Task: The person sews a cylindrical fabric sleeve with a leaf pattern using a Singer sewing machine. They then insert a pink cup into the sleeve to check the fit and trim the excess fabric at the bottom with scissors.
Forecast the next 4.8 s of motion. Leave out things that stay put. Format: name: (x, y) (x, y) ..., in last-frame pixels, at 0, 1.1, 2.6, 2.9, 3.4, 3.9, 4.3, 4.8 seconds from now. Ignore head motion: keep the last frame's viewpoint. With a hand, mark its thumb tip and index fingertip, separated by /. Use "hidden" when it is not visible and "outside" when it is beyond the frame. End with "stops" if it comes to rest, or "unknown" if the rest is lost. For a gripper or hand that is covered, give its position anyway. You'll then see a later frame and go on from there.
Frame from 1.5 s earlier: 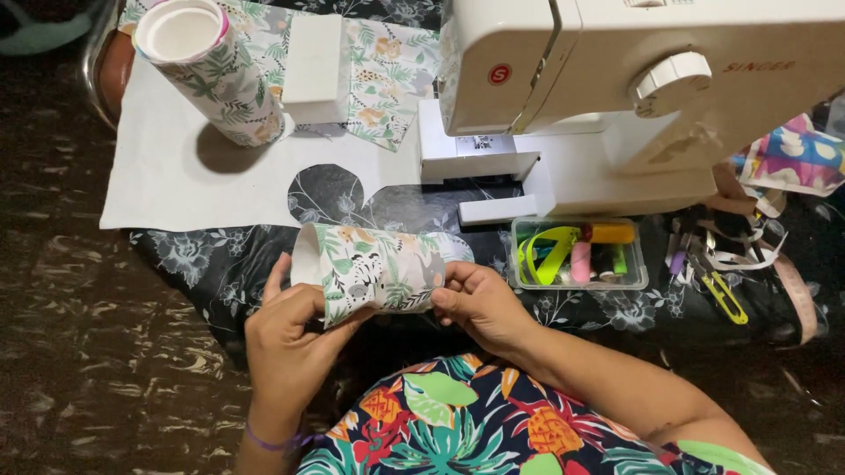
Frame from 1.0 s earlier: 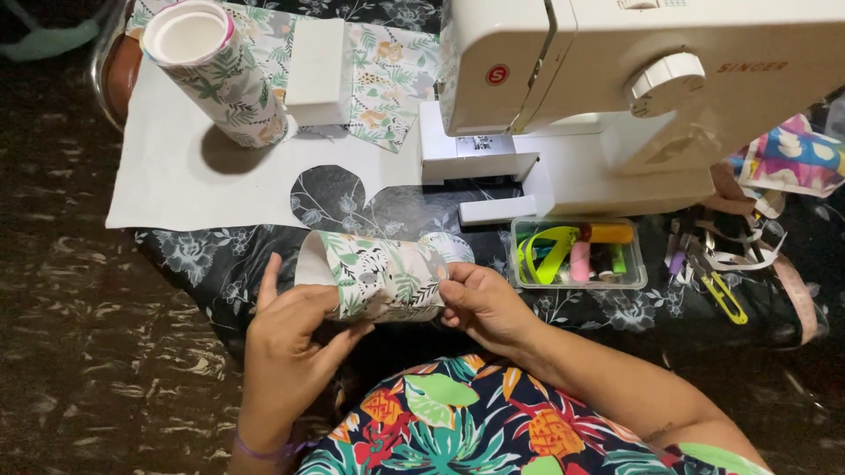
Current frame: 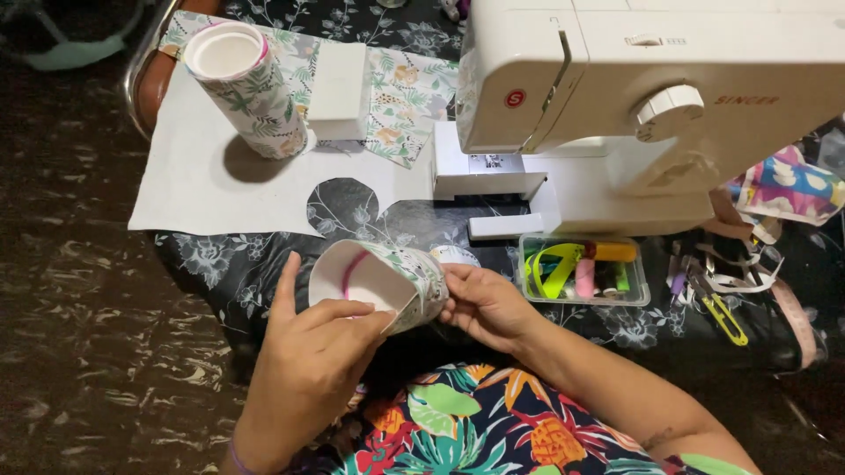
cup in leaf-print fabric sleeve: (379, 285) (389, 262) (375, 262) (373, 264) (379, 258) stops
round leaf-print fabric piece: (456, 259) (399, 246) (357, 259) (354, 264) (365, 254) (375, 259) stops
left hand: (382, 327)/(387, 317) (404, 307)/(335, 216) (389, 302)/(336, 213) (390, 304)/(338, 214) (389, 303)/(327, 223) (390, 302)/(327, 218) (362, 325)/(303, 214) (267, 274)/(275, 212)
right hand: (444, 283)/(425, 273) (436, 252)/(428, 242) (369, 268)/(378, 261) (366, 269)/(372, 260) (405, 289)/(390, 248) (420, 307)/(406, 267) (429, 259)/(423, 235) (422, 310)/(437, 293)

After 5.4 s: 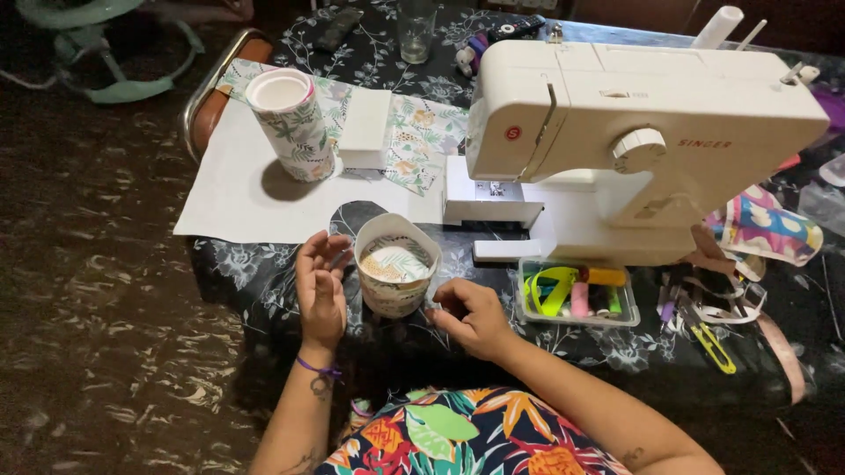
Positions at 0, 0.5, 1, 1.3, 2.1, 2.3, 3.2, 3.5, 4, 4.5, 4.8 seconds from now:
cup in leaf-print fabric sleeve: (395, 269) (397, 267) (398, 267) (398, 266) (398, 268) (403, 272) (426, 290) (419, 285) (398, 276) (411, 279) (434, 278)
round leaf-print fabric piece: (395, 264) (394, 269) (396, 275) (395, 275) (396, 280) (398, 289) (479, 273) (509, 267) (480, 289) (483, 268) (483, 268)
left hand: (316, 272)/(322, 234) (403, 325)/(364, 235) (411, 321)/(368, 237) (412, 318)/(371, 235) (412, 321)/(370, 237) (412, 318)/(373, 238) (428, 314)/(412, 264) (417, 308)/(385, 253) (416, 319)/(360, 252) (428, 327)/(374, 254) (440, 321)/(399, 252)
right hand: (429, 311)/(436, 301) (431, 309)/(439, 309) (432, 308)/(438, 311) (432, 311)/(439, 314) (430, 311)/(435, 314) (447, 297)/(446, 295) (442, 299)/(444, 282) (501, 269)/(504, 256) (481, 278)/(490, 242) (489, 276)/(494, 254) (490, 289)/(487, 263)

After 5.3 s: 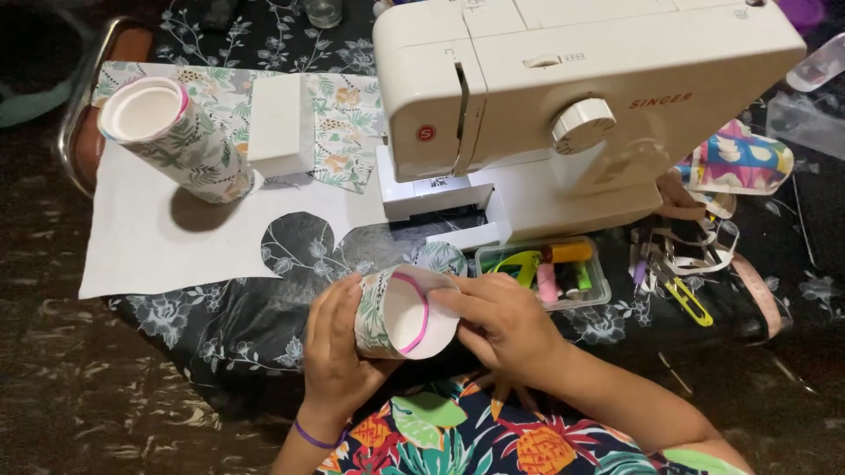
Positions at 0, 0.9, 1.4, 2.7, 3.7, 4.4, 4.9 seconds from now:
cup in leaf-print fabric sleeve: (403, 314) (407, 306) (390, 269) (391, 264) (417, 256) (452, 277) (449, 279)
metal scissors: hidden hidden hidden (696, 303) (652, 276) (533, 288) (521, 288)
yellow thread snips: (688, 301) (688, 301) (680, 279) (645, 299) stops
left hand: (412, 343)/(355, 289) (429, 357)/(382, 261) (416, 340)/(386, 260) (400, 332)/(396, 250) (403, 320)/(436, 263) (451, 306)/(491, 271) (438, 303)/(494, 283)
right hand: (453, 322)/(435, 297) (627, 282)/(628, 261) (671, 288)/(683, 269) (700, 335)/(706, 290) (588, 347)/(616, 320) (470, 345)/(503, 304) (464, 348)/(496, 313)

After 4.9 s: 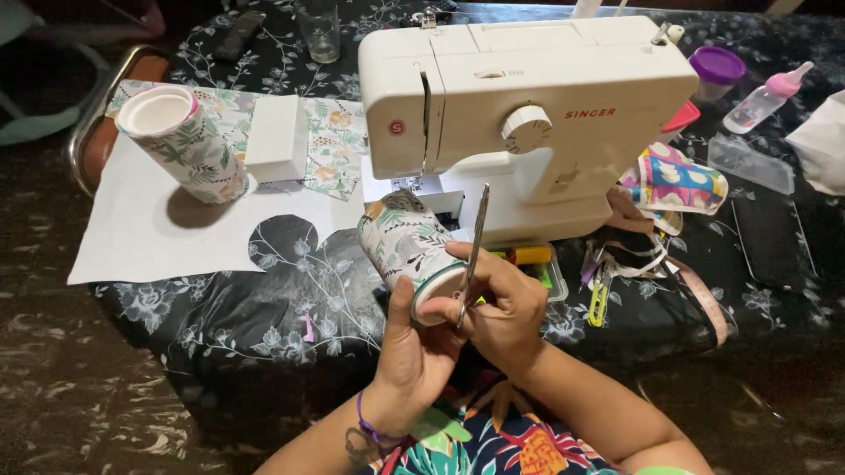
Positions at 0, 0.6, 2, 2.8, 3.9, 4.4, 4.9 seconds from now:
cup in leaf-print fabric sleeve: (413, 255) (391, 266) (389, 291) (446, 322) (395, 369) (404, 393) (409, 407)
metal scissors: (473, 257) (581, 270) (514, 338) (523, 252) (506, 384) (509, 395) (520, 397)
left hand: (404, 277)/(457, 268) (365, 301)/(425, 276) (369, 339)/(421, 301) (479, 443)/(456, 396) (424, 396)/(327, 366) (420, 379)/(338, 383) (426, 389)/(347, 391)
right hand: (422, 308)/(452, 281) (487, 299)/(508, 294) (496, 360)/(510, 346) (493, 299)/(517, 284) (519, 434)/(527, 421) (541, 437)/(552, 438) (550, 435)/(566, 438)

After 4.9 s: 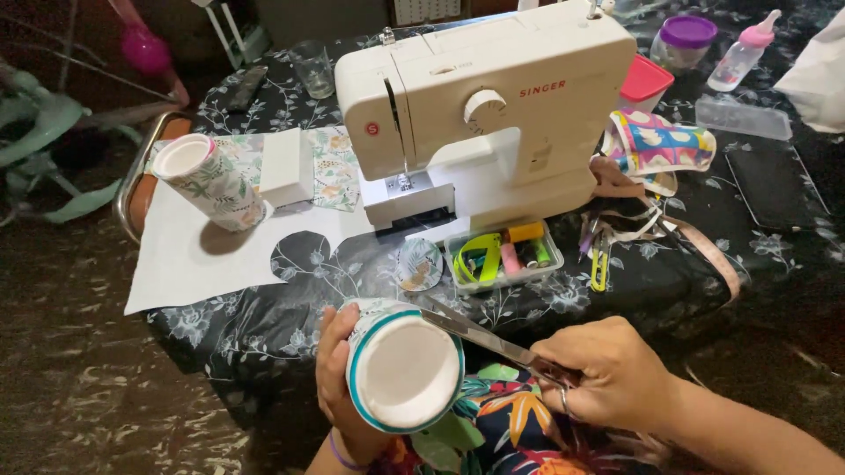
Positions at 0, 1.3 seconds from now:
cup in leaf-print fabric sleeve: (403, 365) (416, 388)
left hand: (421, 354)/(342, 349) (429, 403)/(371, 344)

